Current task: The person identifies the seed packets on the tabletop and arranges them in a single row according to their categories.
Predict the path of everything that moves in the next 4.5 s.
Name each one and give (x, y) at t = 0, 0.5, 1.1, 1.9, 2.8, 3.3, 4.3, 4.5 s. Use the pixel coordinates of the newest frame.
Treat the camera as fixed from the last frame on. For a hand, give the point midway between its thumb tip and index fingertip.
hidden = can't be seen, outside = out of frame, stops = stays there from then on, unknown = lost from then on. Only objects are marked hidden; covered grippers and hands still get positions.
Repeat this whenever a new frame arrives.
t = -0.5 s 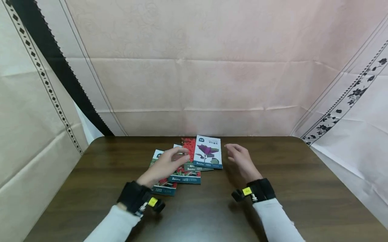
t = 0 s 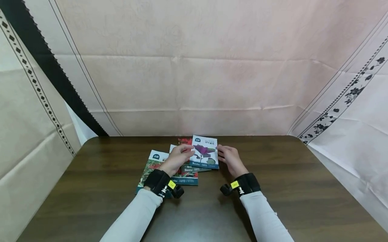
white seed packet with purple leaves: (204, 152) (202, 149) (179, 178) (135, 227) (126, 234) stops
seed packet covered in red blossoms: (189, 152) (189, 152) (189, 152) (189, 152) (189, 152) (189, 156) (164, 222) (155, 239)
left hand: (193, 149) (193, 152) (172, 178) (127, 237) (158, 185) (178, 163) (164, 217) (157, 238)
right hand: (217, 146) (213, 149) (191, 172) (153, 226) (191, 165) (201, 159) (189, 197) (182, 211)

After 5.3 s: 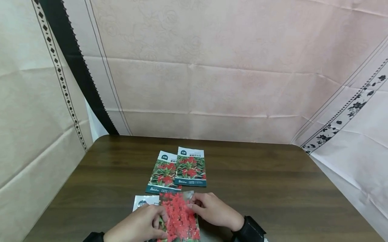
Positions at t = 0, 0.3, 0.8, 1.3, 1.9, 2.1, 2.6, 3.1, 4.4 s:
seed packet with red flowers and green leaves: (190, 167) (190, 167) (190, 167) (191, 166) (191, 165) (195, 184) (205, 221) stops
seed packet with red flowers and green leaves: (164, 173) (164, 173) (164, 173) (164, 173) (164, 173) (164, 173) (164, 173) (164, 173) (177, 160)
left hand: (166, 231) (165, 231) (174, 195) (181, 164) (182, 166) (185, 183) (192, 229) (191, 227) (169, 154)
right hand: (188, 208) (188, 212) (197, 178) (200, 163) (201, 162) (205, 175) (213, 212) (212, 215) (188, 161)

